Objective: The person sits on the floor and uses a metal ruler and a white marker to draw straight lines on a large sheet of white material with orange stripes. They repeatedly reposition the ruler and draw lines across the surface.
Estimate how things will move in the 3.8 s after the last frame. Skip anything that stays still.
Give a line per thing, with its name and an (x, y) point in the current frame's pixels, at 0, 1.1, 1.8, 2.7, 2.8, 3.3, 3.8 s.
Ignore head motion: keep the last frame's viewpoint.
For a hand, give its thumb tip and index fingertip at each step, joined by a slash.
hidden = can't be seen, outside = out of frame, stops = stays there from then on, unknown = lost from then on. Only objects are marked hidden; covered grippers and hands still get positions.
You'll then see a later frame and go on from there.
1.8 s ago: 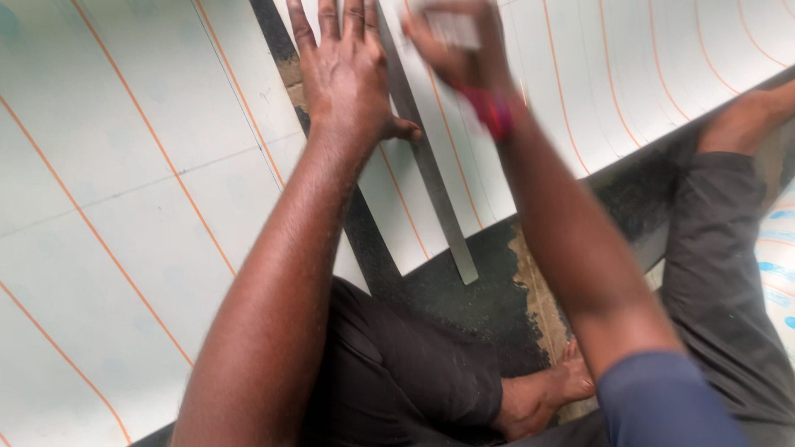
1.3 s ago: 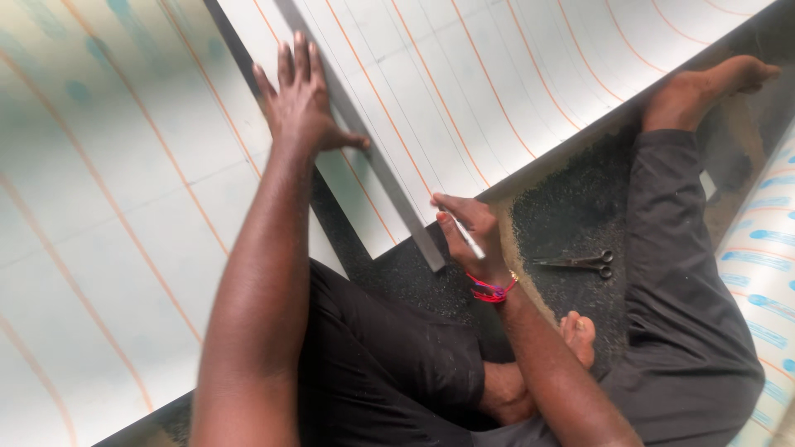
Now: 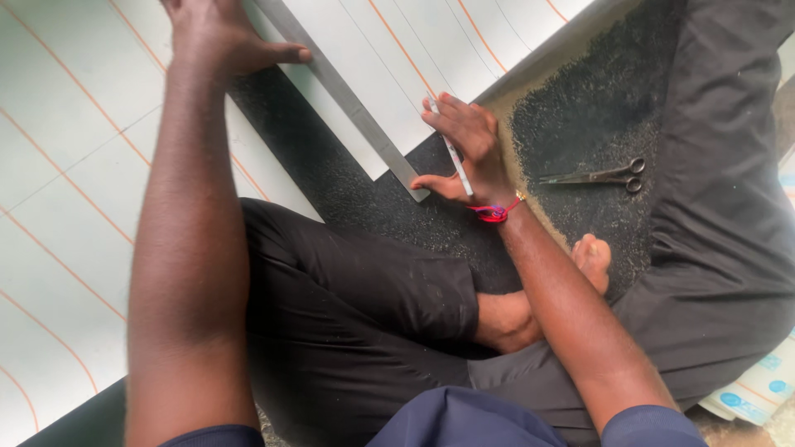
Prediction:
long metal ruler: (311, 56) (297, 41) (299, 44) (299, 43) (299, 43) (316, 61) (316, 60)
left hand: (304, 58)/outside (310, 67)/outside (313, 71)/outside (311, 70)/outside (311, 68)/outside (310, 64)/(261, 13) (315, 68)/(268, 30)

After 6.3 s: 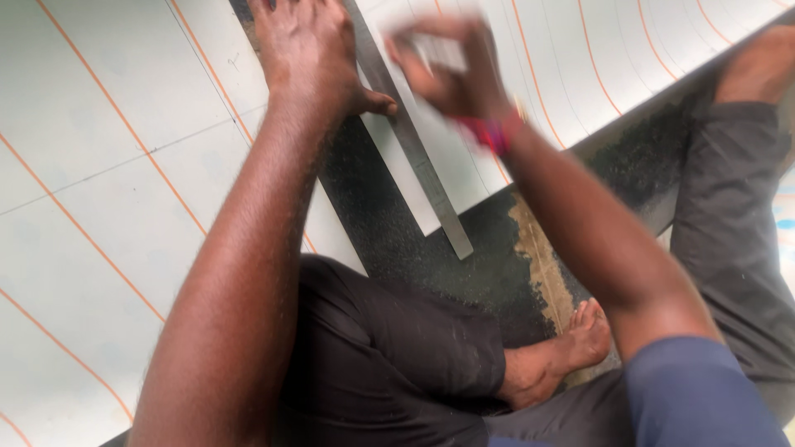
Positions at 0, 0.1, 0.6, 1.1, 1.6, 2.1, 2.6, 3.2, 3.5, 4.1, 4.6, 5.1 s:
long metal ruler: (385, 93) (385, 84) (380, 118) (410, 220) (447, 253) (454, 203) (444, 160) (438, 147) (442, 155) (451, 170) (487, 162) (524, 164)
white marker pen: (437, 52) (476, 154) (523, 315) (554, 325) (488, 312) (489, 276) (482, 232) (474, 219) (495, 227) (522, 264) (537, 270) (552, 269)
white sheet with orange stripes: (99, 186) (99, 186) (99, 186) (99, 186) (99, 186) (99, 186) (12, 298) (11, 305) (8, 297) (25, 327) (97, 365) (57, 383)
left hand: (381, 115)/(319, 2) (384, 102)/outside (402, 156)/(327, 1) (449, 272)/(421, 252) (448, 235)/(426, 210) (274, 283)/(229, 266) (261, 268)/(241, 246) (280, 272)/(250, 254) (259, 270)/(255, 269) (284, 267)/(279, 255) (342, 303)/(337, 282) (340, 280)/(333, 261)
right hand: (398, 35)/(393, 38) (436, 130)/(429, 129) (499, 300)/(491, 288) (540, 319)/(533, 304) (468, 327)/(485, 296) (478, 283)/(482, 260) (482, 236)/(484, 214) (476, 218)/(481, 205) (490, 220)/(490, 212) (506, 258)/(510, 248) (518, 264)/(521, 247) (533, 260)/(539, 245)

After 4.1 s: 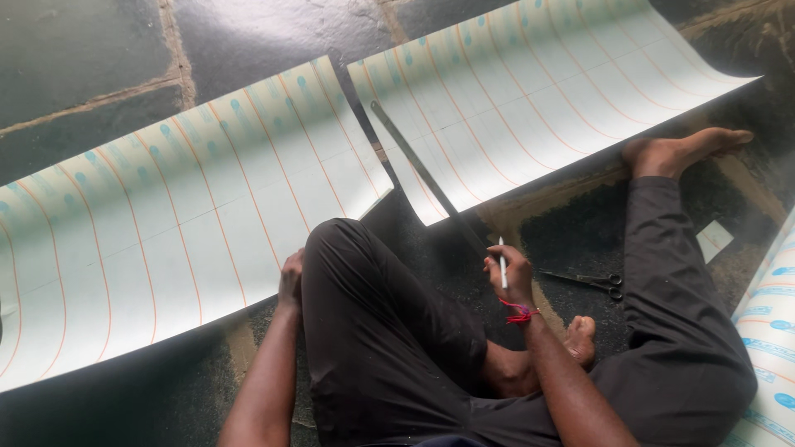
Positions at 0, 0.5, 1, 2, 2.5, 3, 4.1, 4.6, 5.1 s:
long metal ruler: (430, 181) (449, 170) (471, 165) (439, 180) (431, 202) (402, 189) (413, 174) (411, 173) (402, 161)
white marker pen: (503, 263) (510, 259) (520, 254) (480, 262) (474, 263) (480, 259) (488, 242) stops
white sheet with orange stripes: (180, 223) (211, 214) (193, 222) (267, 212) (269, 199) stops
left hand: (320, 262)/(318, 252) (349, 267)/(348, 252) (348, 245)/(347, 236) (308, 297)/(309, 293) (350, 204)/(350, 178) (409, 198)/(394, 143) unknown
right hand: (488, 257)/(489, 248) (491, 251)/(493, 240) (500, 244)/(504, 233) (472, 258)/(479, 238) (456, 271)/(463, 244) (458, 268)/(472, 237) (452, 281)/(474, 222) stops

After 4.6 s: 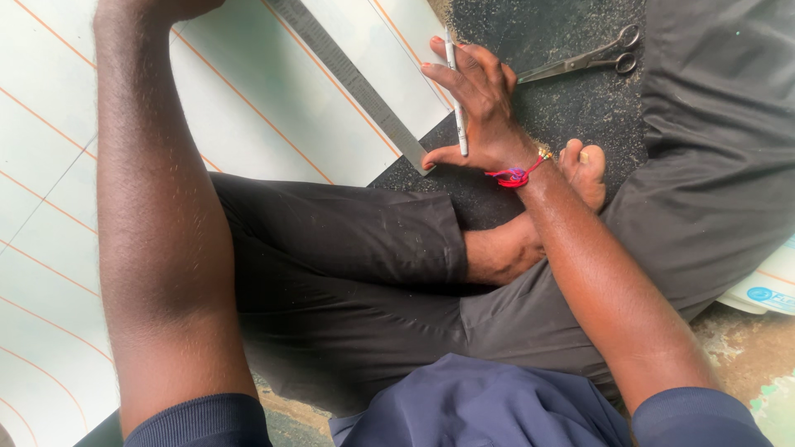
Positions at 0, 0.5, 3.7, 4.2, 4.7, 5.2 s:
long metal ruler: (288, 10) outside (303, 28) (294, 18) (305, 32) (332, 51)
white marker pen: (456, 96) (455, 105) (467, 114) (467, 115) (469, 122) (475, 116)
right hand: (417, 174)/(426, 72) (418, 178)/(425, 78) (427, 185)/(436, 91) (431, 185)/(437, 91) (434, 187)/(440, 97) (436, 188)/(444, 95)

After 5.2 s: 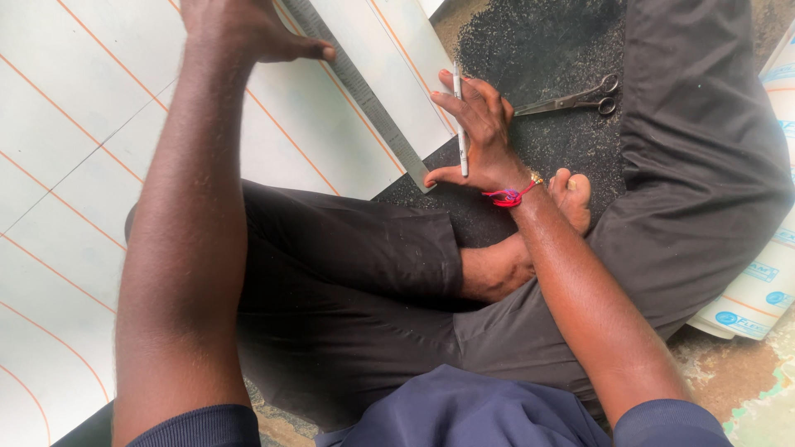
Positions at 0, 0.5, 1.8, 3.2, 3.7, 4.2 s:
long metal ruler: (327, 45) (333, 54) (345, 61) (338, 47) (332, 41) (350, 45)
white marker pen: (461, 122) (461, 123) (480, 174) (356, 12) outside outside
left hand: (327, 56)/outside (333, 66)/(285, 6) (345, 70)/(296, 18) (342, 70)/outside (348, 87)/outside (354, 81)/outside
right hand: (419, 187)/(434, 99) (422, 188)/(434, 100) (458, 161)/(441, 139) (328, 3)/outside unknown

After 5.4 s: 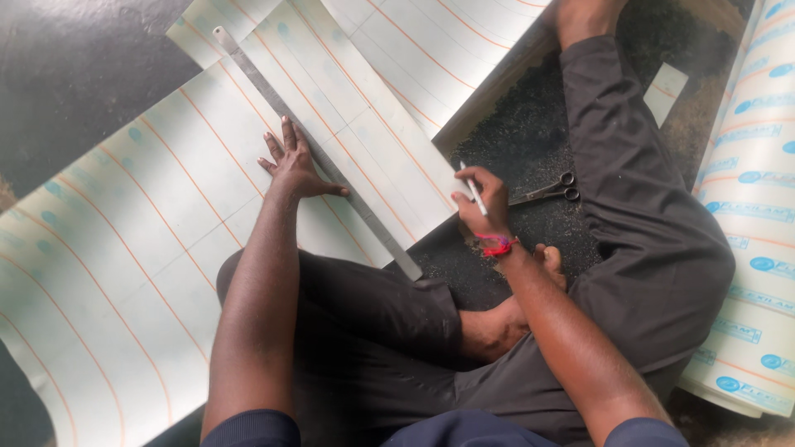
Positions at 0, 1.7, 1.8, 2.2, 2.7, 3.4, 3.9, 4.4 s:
long metal ruler: (318, 154) (339, 151) (339, 154) (336, 153) (335, 155) (335, 156) (338, 158) (345, 163)
white marker pen: (475, 191) (444, 203) stops
right hand: (454, 190)/(457, 175) (418, 247)/(424, 189) (419, 248)/(424, 191) (418, 253)/(422, 195) (418, 254)/(422, 197) (417, 257)/(420, 197) (418, 259)/(421, 196) (419, 252)/(426, 193)

